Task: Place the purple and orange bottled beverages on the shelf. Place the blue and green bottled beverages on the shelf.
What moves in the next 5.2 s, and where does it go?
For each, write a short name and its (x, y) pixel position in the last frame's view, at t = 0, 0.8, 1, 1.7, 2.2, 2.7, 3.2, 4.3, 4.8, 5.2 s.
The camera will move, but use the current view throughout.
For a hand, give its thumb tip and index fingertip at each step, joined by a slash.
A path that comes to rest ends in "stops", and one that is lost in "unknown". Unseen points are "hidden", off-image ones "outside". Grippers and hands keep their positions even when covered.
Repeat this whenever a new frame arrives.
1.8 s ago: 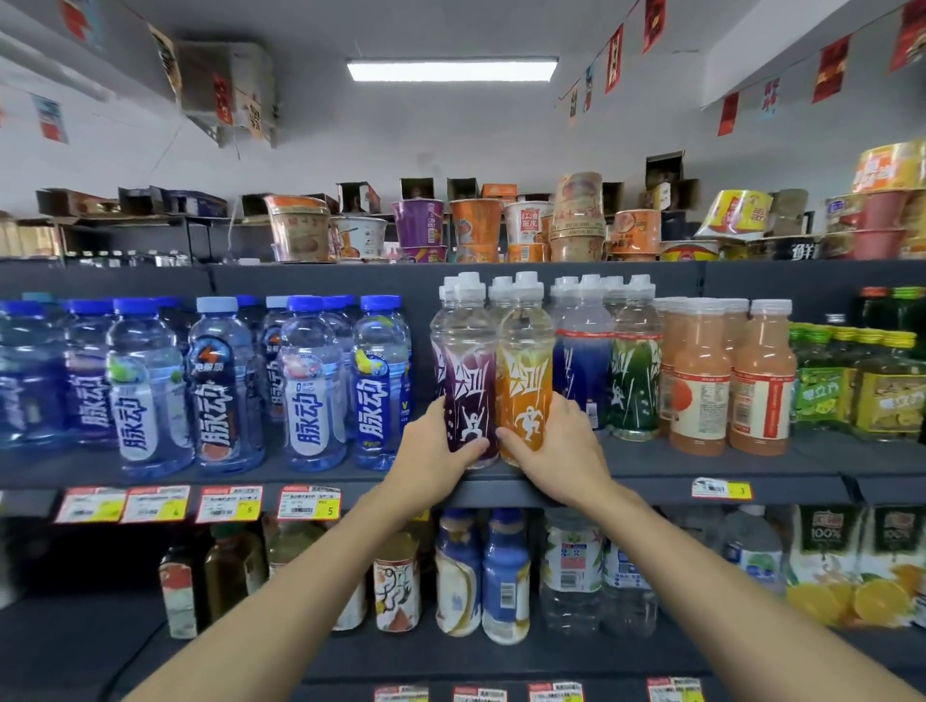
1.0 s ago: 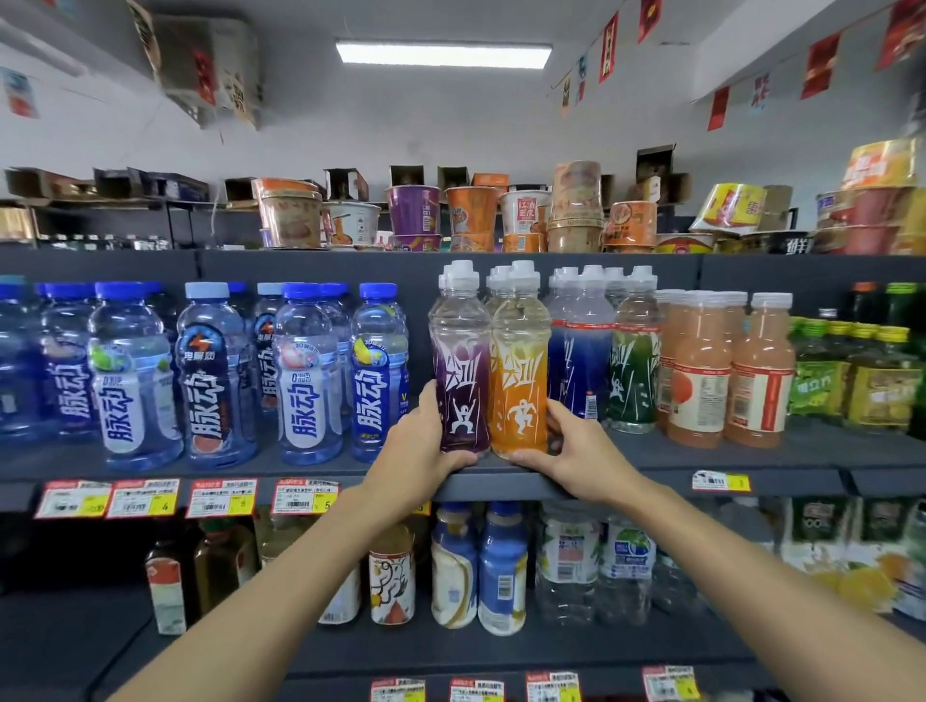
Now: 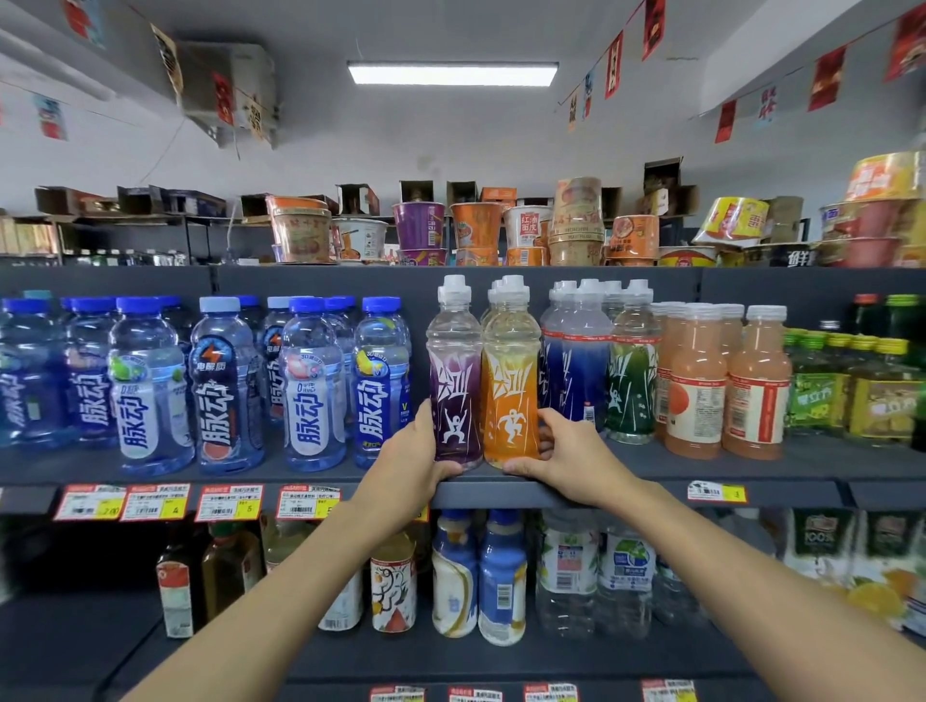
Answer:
orange sports drink bottle: (511, 376) (508, 376) (533, 377) stops
blue sports drink bottle: (584, 359) (584, 359) (584, 359) (584, 359) (590, 375) (599, 380) (602, 376) (564, 378) stops
green sports drink bottle: (632, 363) (632, 363) (632, 363) (632, 363) (637, 368) stops
left hand: (464, 463)/(443, 407) (484, 449)/(455, 402) (544, 435)/(534, 400) (621, 353)/(591, 266) (609, 357)/(592, 278) (623, 358)/(603, 275) (641, 353)/(604, 270) (584, 361)/(570, 282) (621, 310)/(580, 272) (598, 310)/(576, 283)
right hand: (501, 467)/(520, 416) (508, 454)/(541, 404) (578, 433)/(586, 397) (631, 316)/(636, 272) (614, 303)/(624, 278) (625, 304)/(635, 289) (637, 308)/(622, 280) (628, 350)/(625, 274) (615, 272)/(614, 274) (610, 274)/(616, 280)

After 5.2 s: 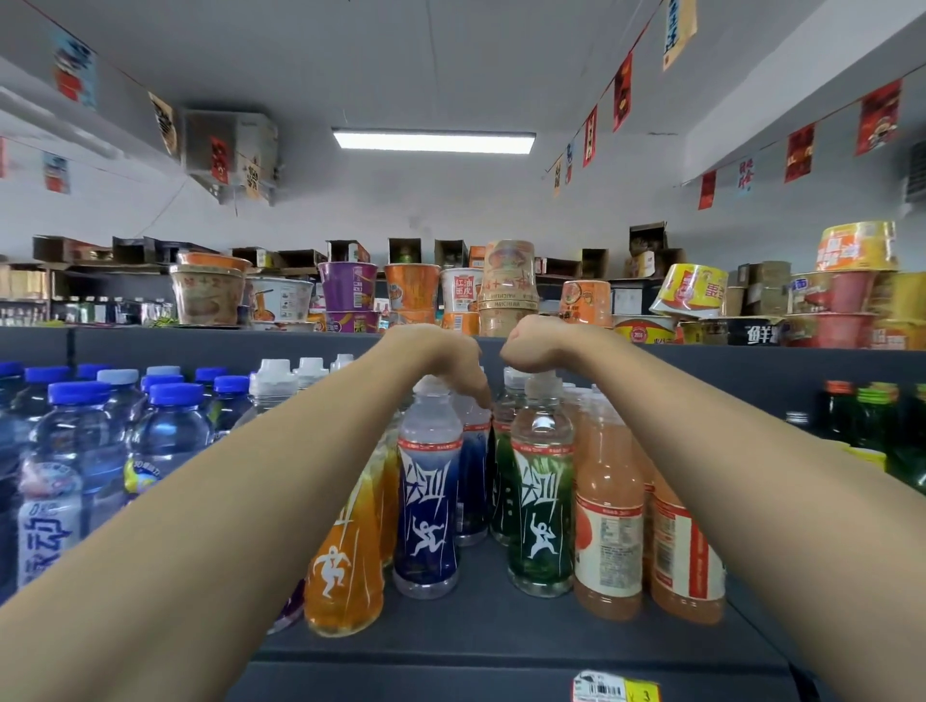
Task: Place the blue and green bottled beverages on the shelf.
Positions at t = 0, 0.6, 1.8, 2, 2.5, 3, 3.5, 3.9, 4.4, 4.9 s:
blue sports drink bottle: (428, 486) (428, 486) (428, 486) (428, 486) (430, 484) (438, 490) (444, 495) stops
blue sports drink bottle: (473, 460) (474, 459) (466, 472) (465, 471) (468, 469) (468, 469) (468, 469) (468, 469) (474, 426) (478, 441)
left hand: (491, 399)/(477, 362) (482, 371)/(469, 356) (458, 359)/(466, 362) (457, 357)/(463, 366) (472, 370)/(433, 357) (478, 393)/(445, 396) (504, 385)/(466, 397) (474, 350)/(463, 352) (461, 363)/(465, 363) (478, 381)/(466, 368)
right hand: (510, 355)/(518, 361) (512, 364)/(528, 357) (508, 369)/(524, 344) (513, 365)/(527, 359) (505, 347)/(536, 352) (501, 382)/(543, 394) (494, 387)/(537, 399) (508, 350)/(516, 351) (513, 381)/(508, 375) (510, 389)/(504, 378)

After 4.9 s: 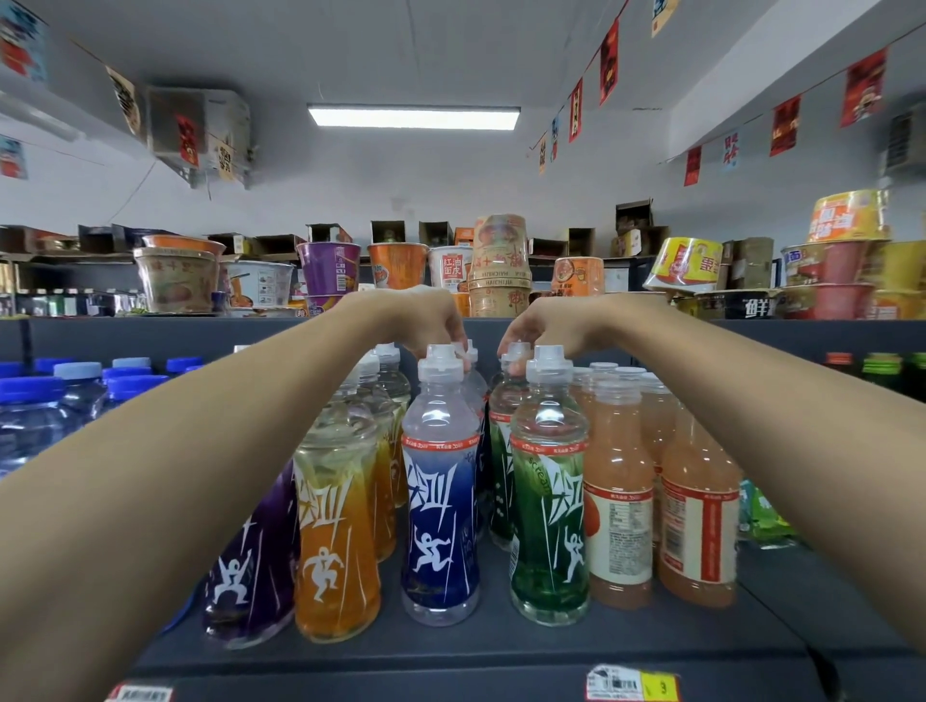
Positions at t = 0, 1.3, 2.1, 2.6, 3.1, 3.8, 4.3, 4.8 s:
green sports drink bottle: (503, 453) (497, 473) (497, 473) (497, 473) (497, 473) (497, 473) (497, 473) hidden
left hand: (473, 363)/(460, 350) (511, 353)/(468, 383) (480, 343)/(470, 342) (479, 538)/(411, 472) (482, 632)/(434, 512) (477, 638)/(429, 519) (480, 632)/(431, 524) (487, 643)/(419, 531)
right hand: (507, 371)/(501, 359) (496, 307)/(505, 367) (521, 308)/(519, 377) (525, 450)/(581, 394) (508, 633)/(567, 505) (513, 631)/(560, 532) (508, 632)/(571, 527) (546, 610)/(586, 543)

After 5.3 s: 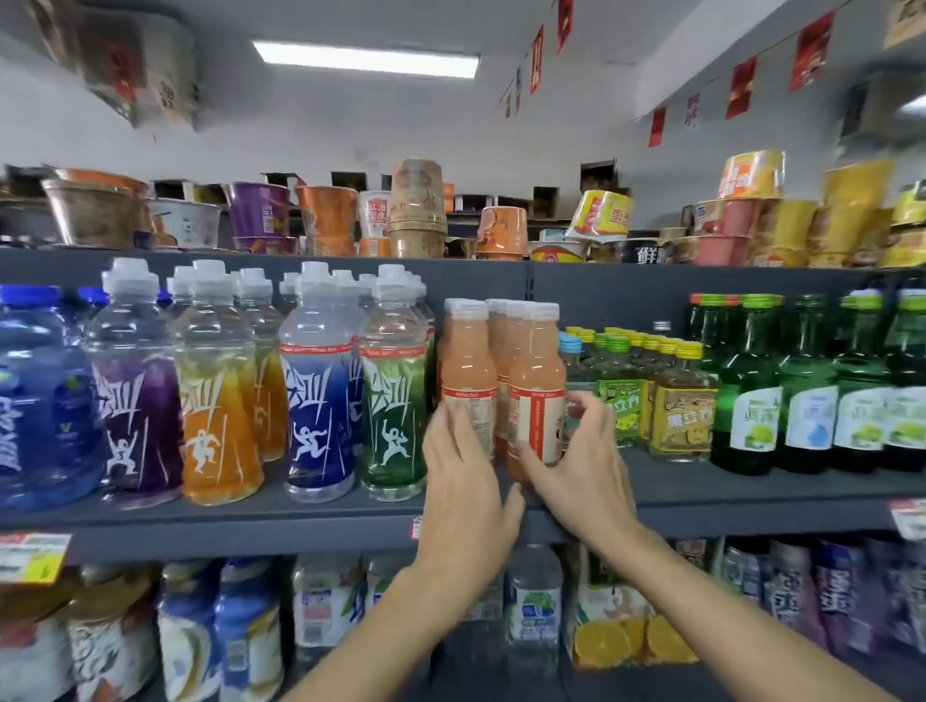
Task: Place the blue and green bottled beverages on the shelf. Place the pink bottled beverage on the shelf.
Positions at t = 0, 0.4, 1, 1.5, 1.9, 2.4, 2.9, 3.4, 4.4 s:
pink C100 juice bottle: (467, 379) (478, 389) (506, 397) (546, 397) (590, 399) (614, 399) (624, 395) (627, 407) (627, 407)
pink C100 juice bottle: (537, 391) (563, 392) (586, 399) (628, 399) (674, 401) (702, 402) (697, 398) (716, 401) (716, 401)
left hand: (516, 478)/(452, 399) (499, 462)/(446, 402) (525, 462)/(474, 420) (569, 470)/(504, 427) (588, 465)/(565, 441) (604, 465)/(565, 425) (611, 456)/(571, 428) (541, 407)/(520, 379) (482, 339)/(454, 325)
right hand: (516, 440)/(567, 396) (518, 438)/(558, 401) (535, 455)/(571, 411) (571, 460)/(605, 414) (619, 464)/(643, 418) (647, 459)/(667, 422) (629, 455)/(669, 425) (607, 414)/(618, 386) (511, 312)/(514, 298)

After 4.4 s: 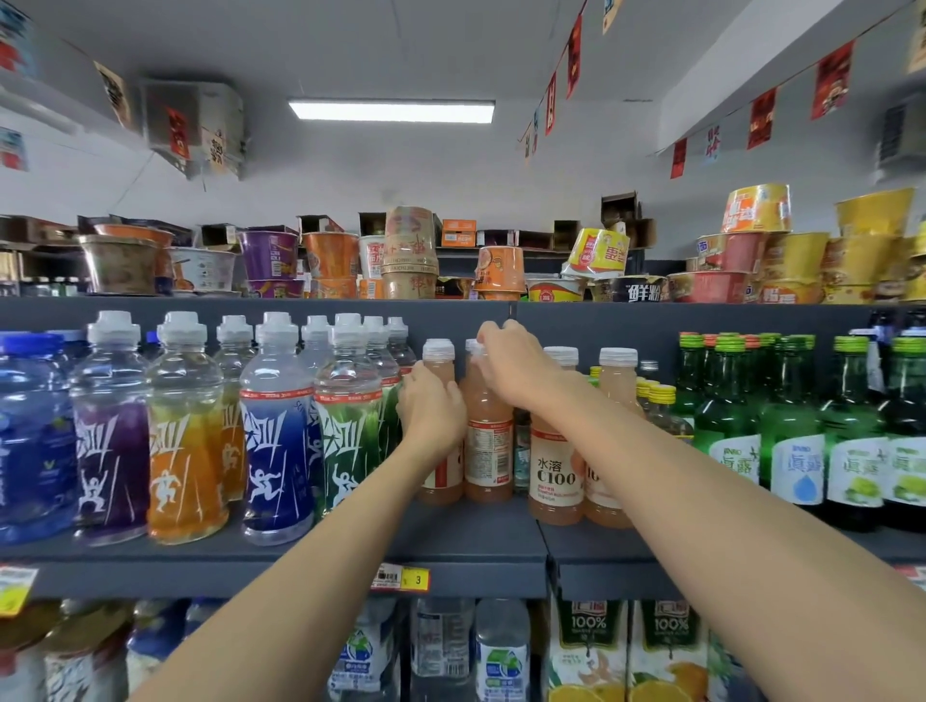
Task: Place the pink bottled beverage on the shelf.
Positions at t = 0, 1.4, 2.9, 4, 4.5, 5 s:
pink C100 juice bottle: (440, 423) (453, 448) (470, 451) (561, 452) (573, 451) (596, 451)
pink C100 juice bottle: (488, 423) (515, 452) (535, 452) (636, 459) (672, 458) (680, 453)
left hand: (448, 381)/(424, 366) (469, 411)/(446, 386) (495, 517)/(457, 463) (600, 534)/(537, 471) (616, 532)/(550, 478) (637, 528)/(570, 482)
right hand: (474, 355)/(481, 340) (481, 380)/(514, 341) (521, 394)/(547, 348) (614, 420)/(626, 336) (651, 419)/(663, 337) (665, 418)/(671, 336)

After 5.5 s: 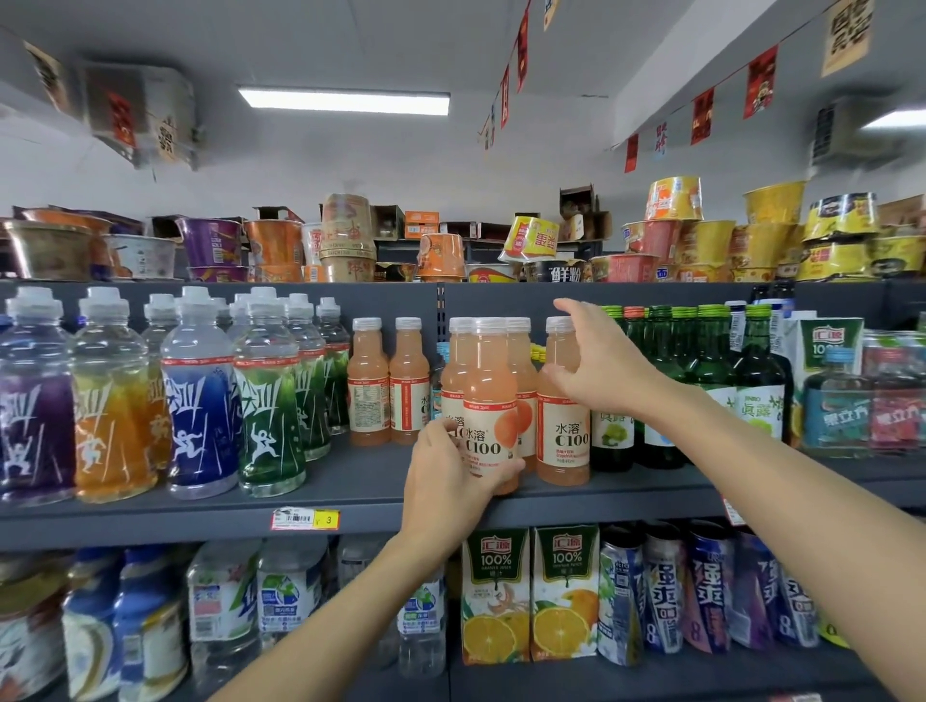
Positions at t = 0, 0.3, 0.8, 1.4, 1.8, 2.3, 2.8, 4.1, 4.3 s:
left hand: (521, 460)/(459, 422) (428, 385)/(414, 386) (370, 378)/(365, 321) (363, 366)/(366, 308) (368, 342)/(369, 315) (374, 328)/(368, 327) (370, 353)/(376, 337) (358, 377)/(361, 320) (357, 378)/(362, 320)
right hand: (544, 367)/(557, 299) (490, 327)/(492, 279) (407, 347)/(397, 295) (402, 338)/(399, 304) (395, 337)/(398, 309) (395, 324)/(409, 330) (406, 336)/(400, 314) (403, 358)/(407, 318) (407, 350)/(405, 318)

